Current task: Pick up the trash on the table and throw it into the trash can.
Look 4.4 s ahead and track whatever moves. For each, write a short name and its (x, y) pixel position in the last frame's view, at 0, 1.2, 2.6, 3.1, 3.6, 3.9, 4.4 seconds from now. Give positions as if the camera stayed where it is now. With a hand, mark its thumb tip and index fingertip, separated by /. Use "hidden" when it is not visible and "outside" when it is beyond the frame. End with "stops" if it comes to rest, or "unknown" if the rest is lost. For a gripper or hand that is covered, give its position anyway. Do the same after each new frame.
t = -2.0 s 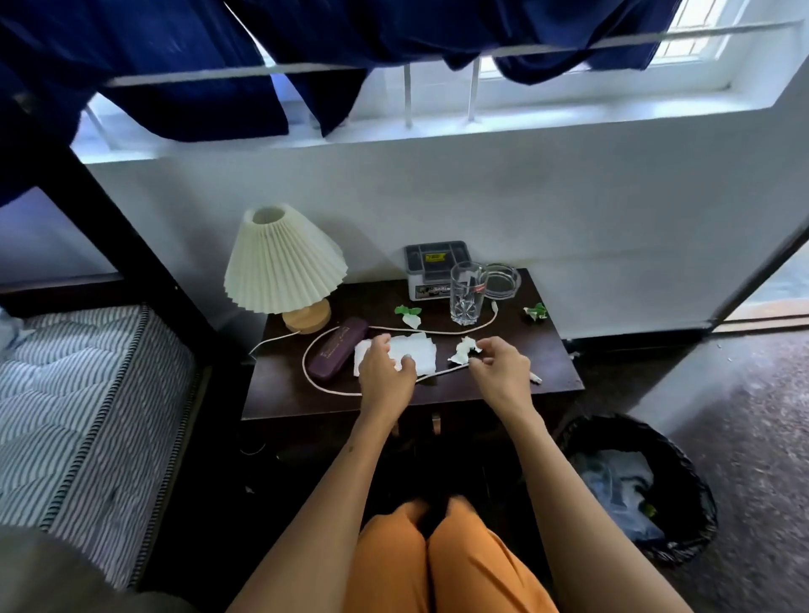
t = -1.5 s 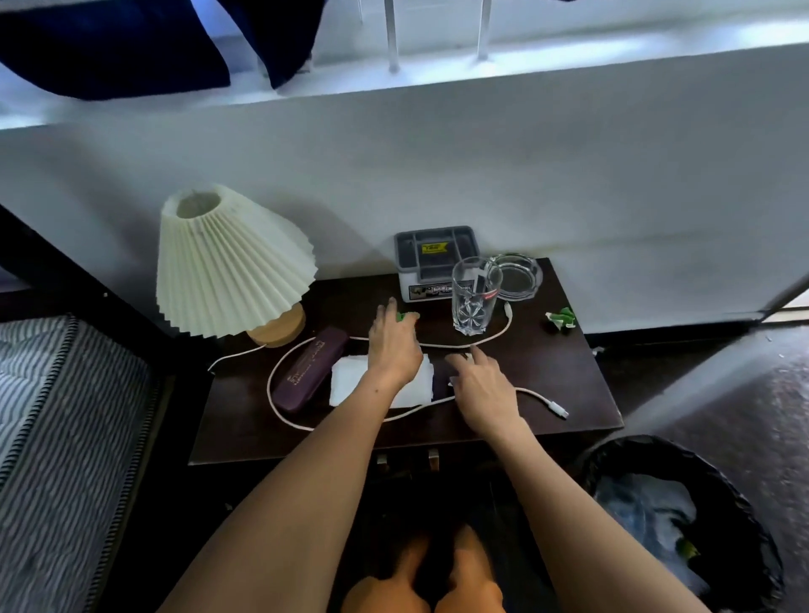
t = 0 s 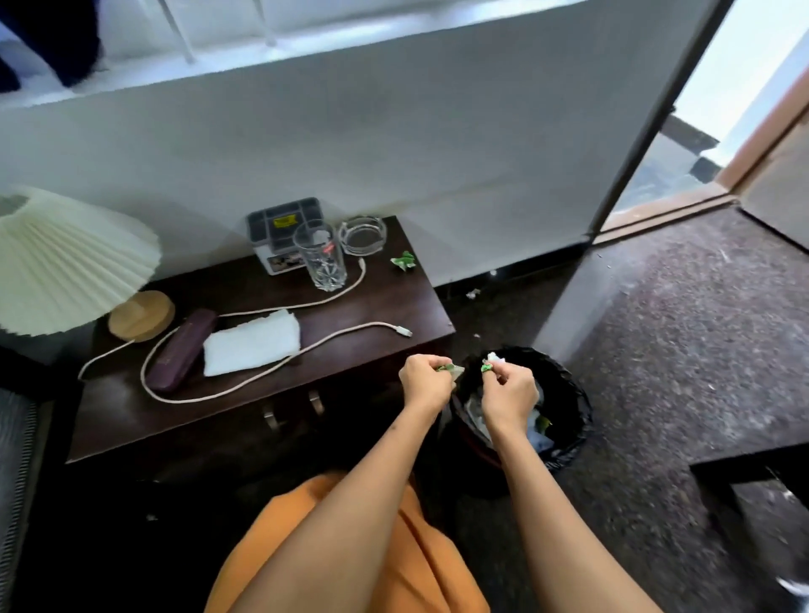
crumpled green wrapper: (403, 260) (403, 260) (403, 260) (410, 289) (419, 324) (425, 348) (504, 389)
left hand: (448, 374)/(452, 365) (469, 361)/(468, 351) (365, 293)/(362, 289) (368, 284)/(369, 281) (374, 314)/(380, 309) (415, 344)/(424, 338) (488, 388)/(503, 387)
right hand: (486, 370)/(481, 374) (515, 386)/(521, 368) (386, 298)/(397, 268) (387, 288)/(388, 268) (403, 333)/(396, 325) (415, 351)/(418, 344) (514, 392)/(506, 386)

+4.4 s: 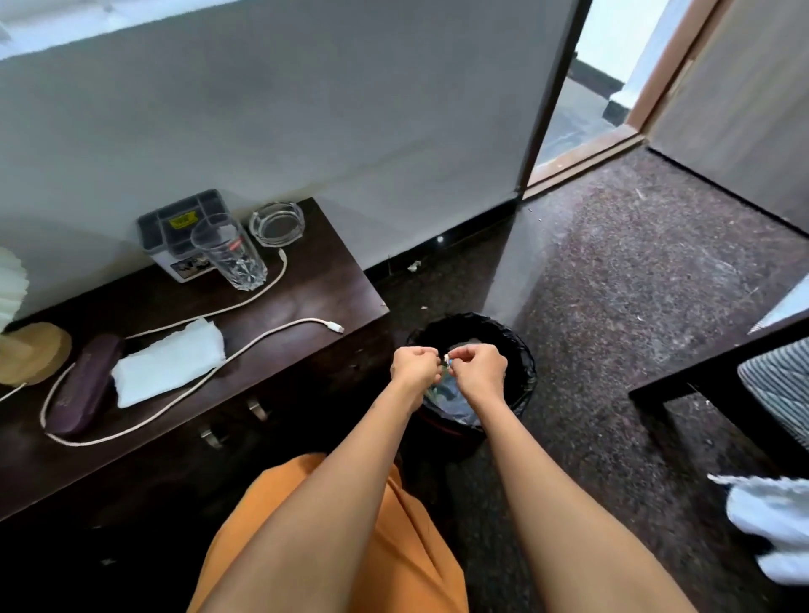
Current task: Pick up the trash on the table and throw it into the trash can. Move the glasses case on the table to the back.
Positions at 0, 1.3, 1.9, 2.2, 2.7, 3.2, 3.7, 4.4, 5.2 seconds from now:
maroon glasses case: (85, 384) (85, 384) (85, 384) (85, 384) (75, 381) (82, 333) (110, 294) stops
left hand: (431, 363)/(444, 359) (154, 379)/(151, 366) outside/(13, 444) outside/(49, 435) (3, 414)/(63, 414) (64, 369)/(27, 358) (95, 332)/(76, 310) (92, 355)/(78, 332) (107, 431)/(66, 455)
right hand: (456, 362)/(448, 357) (229, 337)/(240, 322) (54, 390)/(70, 364) (77, 369)/(90, 350) (82, 359)/(96, 333) (109, 321)/(119, 303) (134, 314)/(138, 280) (161, 308)/(157, 289) (224, 320)/(216, 312)

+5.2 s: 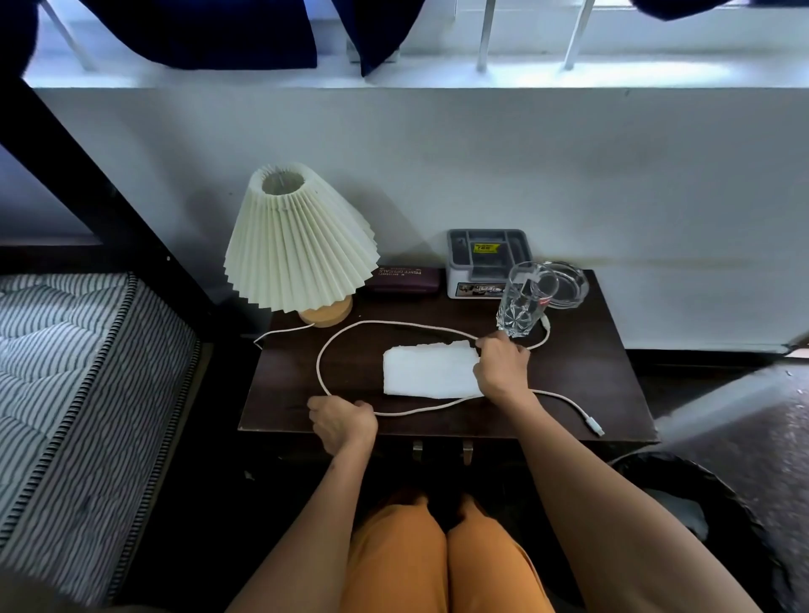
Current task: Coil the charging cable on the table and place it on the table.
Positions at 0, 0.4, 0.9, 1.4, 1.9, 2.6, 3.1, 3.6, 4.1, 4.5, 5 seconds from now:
white charging cable: (319, 367) (343, 362) (462, 267) hidden hidden hidden hidden hidden hidden hidden hidden
left hand: (361, 405)/(323, 406) (365, 396)/(353, 399) (474, 299)/(468, 273) unknown
right hand: (493, 361)/(480, 345) (501, 317)/(496, 283) (610, 286)/(618, 268) unknown

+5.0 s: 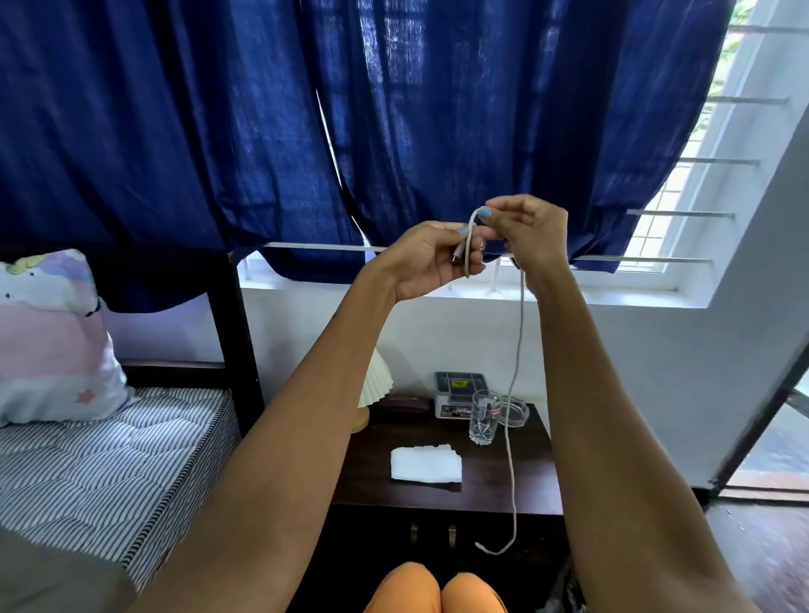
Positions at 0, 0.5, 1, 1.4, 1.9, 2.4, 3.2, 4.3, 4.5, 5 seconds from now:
white charging cable: (471, 227) (460, 257) (442, 265) (445, 260) (453, 269) (459, 267) (441, 255) (451, 275) (433, 293) (448, 274)
left hand: (468, 238)/(496, 241) (457, 231)/(472, 229) (418, 259)/(432, 263) (444, 260)/(467, 266) (458, 258)/(477, 261) (461, 251)/(478, 248) (427, 254)/(434, 259) (449, 245)/(459, 250) (427, 249)/(438, 253) (438, 254)/(455, 272)
right hand: (484, 211)/(487, 207) (457, 265)/(448, 273) (464, 260)/(460, 262) (463, 232)/(461, 227) (471, 248)/(468, 248) (468, 271)/(460, 271) (467, 246)/(453, 249) (452, 295)/(442, 290) (442, 308)/(438, 318) (473, 245)/(467, 245)

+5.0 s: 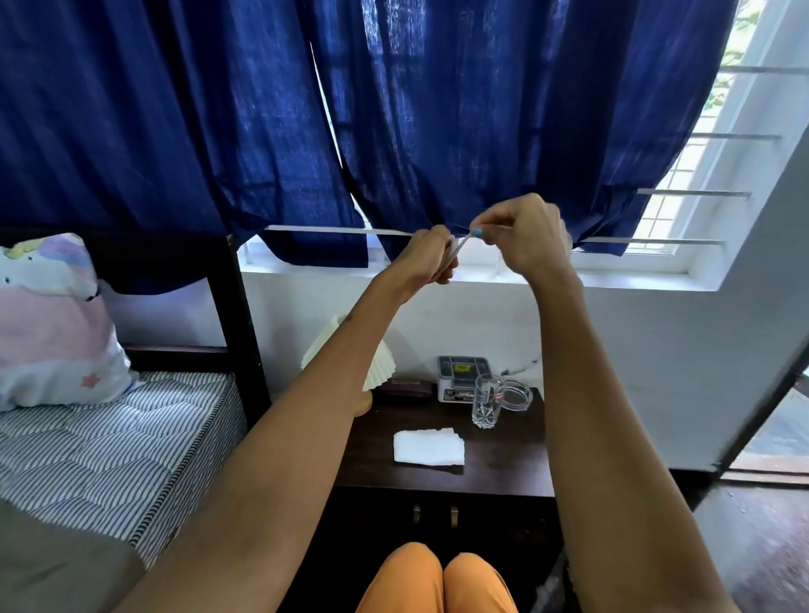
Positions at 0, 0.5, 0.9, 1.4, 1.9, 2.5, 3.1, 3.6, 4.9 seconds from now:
white charging cable: (450, 255) (467, 260) (442, 260) (428, 274) (443, 274) (436, 283) (430, 294) (424, 293) (426, 305)
left hand: (440, 235)/(458, 253) (475, 238)/(496, 251) (443, 229)/(450, 237) (437, 254)/(440, 262) (444, 218)/(473, 273) (431, 234)/(436, 272) (444, 255)/(435, 280) (440, 259)/(434, 275) (434, 292)/(434, 296)
right hand: (476, 225)/(470, 225) (483, 225)/(482, 235) (453, 294)/(443, 292) (450, 258)/(447, 256) (451, 241)/(460, 234) (458, 261)/(446, 255) (451, 284)/(444, 271) (437, 288)/(439, 282) (442, 299)/(436, 290)

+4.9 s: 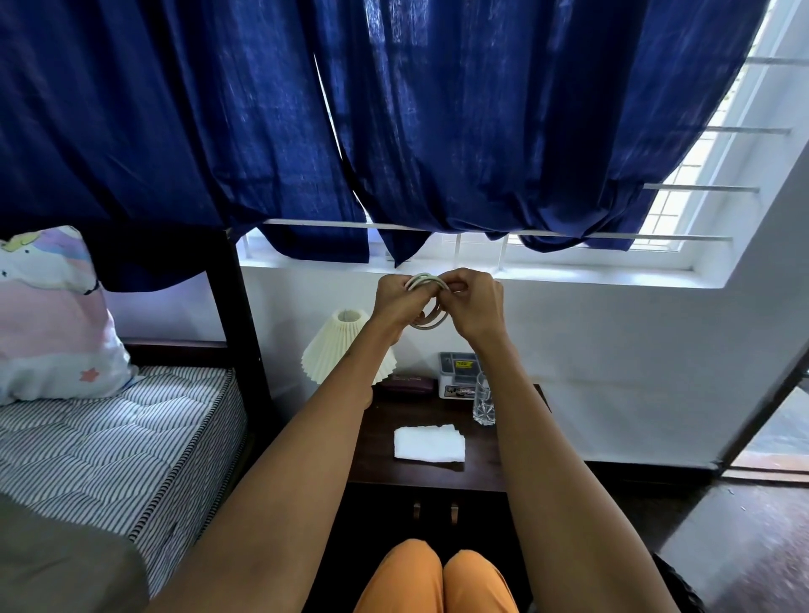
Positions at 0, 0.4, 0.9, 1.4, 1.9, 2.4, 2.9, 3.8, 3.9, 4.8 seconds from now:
white charging cable: (427, 301) (423, 304) (418, 310) (417, 309) (417, 303) (420, 306) (413, 350) (354, 430) (351, 428) (350, 423)
left hand: (436, 288)/(436, 292) (438, 287)/(431, 293) (430, 292)/(418, 299) (416, 302)/(417, 301) (412, 293)/(409, 294) (425, 290)/(426, 293) (401, 351)/(403, 348) (341, 436)/(338, 433) (339, 433)/(334, 428) (348, 423)/(334, 420)
right hand: (444, 295)/(438, 286) (443, 297)/(442, 272) (435, 304)/(429, 302) (431, 302)/(424, 316) (431, 296)/(425, 295) (434, 303)/(431, 296) (420, 349)/(429, 344) (365, 437)/(364, 425) (364, 437)/(359, 422) (374, 436)/(373, 405)

